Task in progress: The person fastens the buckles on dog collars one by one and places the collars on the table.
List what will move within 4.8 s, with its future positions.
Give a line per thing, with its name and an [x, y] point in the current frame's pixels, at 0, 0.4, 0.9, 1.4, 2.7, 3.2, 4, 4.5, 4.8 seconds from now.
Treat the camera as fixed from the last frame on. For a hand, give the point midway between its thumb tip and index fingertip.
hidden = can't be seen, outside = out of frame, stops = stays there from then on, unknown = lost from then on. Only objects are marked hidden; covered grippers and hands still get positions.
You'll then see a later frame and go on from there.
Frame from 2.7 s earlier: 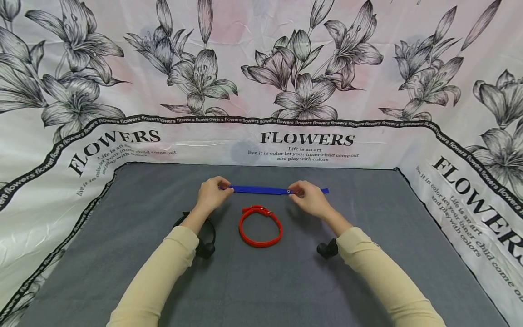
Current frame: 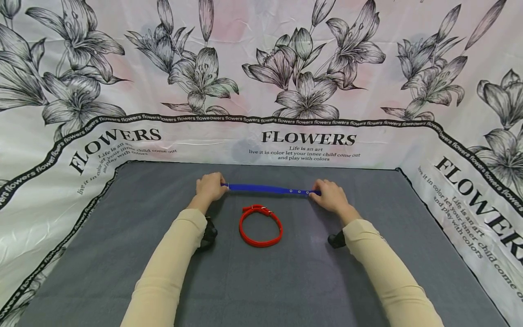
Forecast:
blue dog collar: [266, 189] [265, 184] [263, 181] [261, 180] [260, 205] [259, 215] [259, 228] [260, 235] [260, 240]
left hand: [231, 186] [229, 182] [221, 180] [215, 179] [222, 167] [229, 168] [241, 176] [249, 182] [255, 187]
right hand: [316, 192] [315, 188] [318, 185] [316, 187] [304, 177] [297, 175] [285, 181] [276, 191] [270, 198]

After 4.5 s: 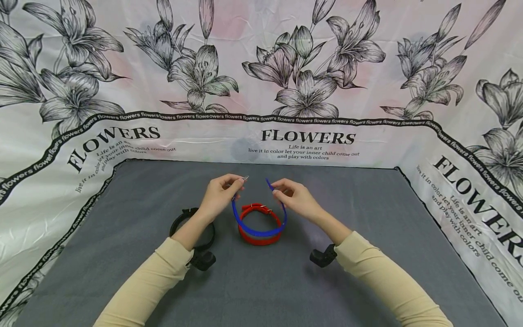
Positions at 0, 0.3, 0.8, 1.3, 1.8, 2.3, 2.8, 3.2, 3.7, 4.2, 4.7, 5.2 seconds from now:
blue dog collar: [260, 233] [260, 238] [260, 240] [259, 241] stops
left hand: [248, 181] [254, 186] [260, 191] [262, 195] [262, 196] [262, 192] [262, 189] [263, 189] [259, 184] [261, 188] [260, 190] [264, 199]
right hand: [275, 190] [270, 197] [268, 199] [268, 199] [268, 199] [268, 197] stops

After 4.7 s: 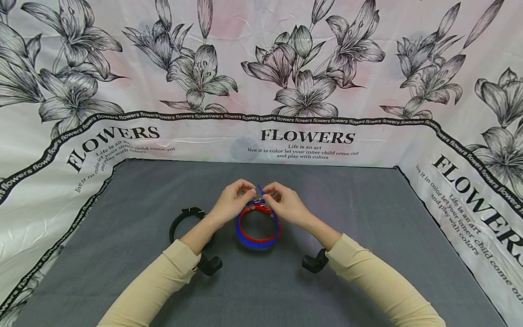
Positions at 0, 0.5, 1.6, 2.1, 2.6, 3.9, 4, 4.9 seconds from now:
blue dog collar: [257, 245] [256, 243] [254, 240] [253, 240] [253, 239] [256, 236] stops
left hand: [260, 190] [264, 198] [262, 193] [265, 196] [264, 193] [257, 186] [260, 189] [251, 182]

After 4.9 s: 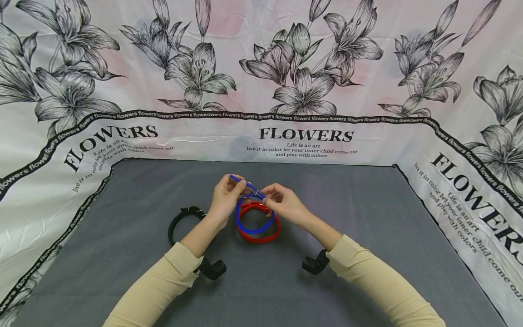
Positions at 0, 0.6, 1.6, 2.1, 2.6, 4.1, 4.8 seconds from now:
left hand: [250, 180] [251, 181] [251, 181] [256, 185] [255, 184] [262, 196] [260, 195]

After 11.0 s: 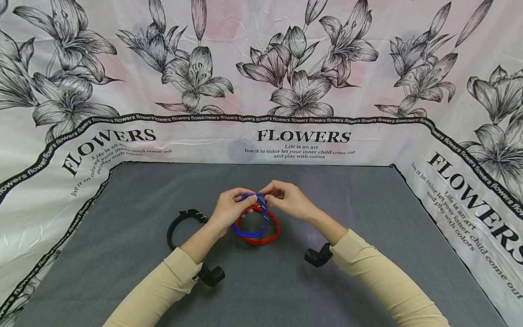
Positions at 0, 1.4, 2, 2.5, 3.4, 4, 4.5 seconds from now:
blue dog collar: [249, 235] [254, 233] [260, 231] [268, 232] [295, 228] [311, 234] [317, 237]
left hand: [261, 195] [259, 192] [256, 198] [263, 203] [288, 200] [301, 205] [308, 209]
right hand: [268, 196] [265, 199] [271, 197] [277, 197] [302, 196] [317, 203] [323, 206]

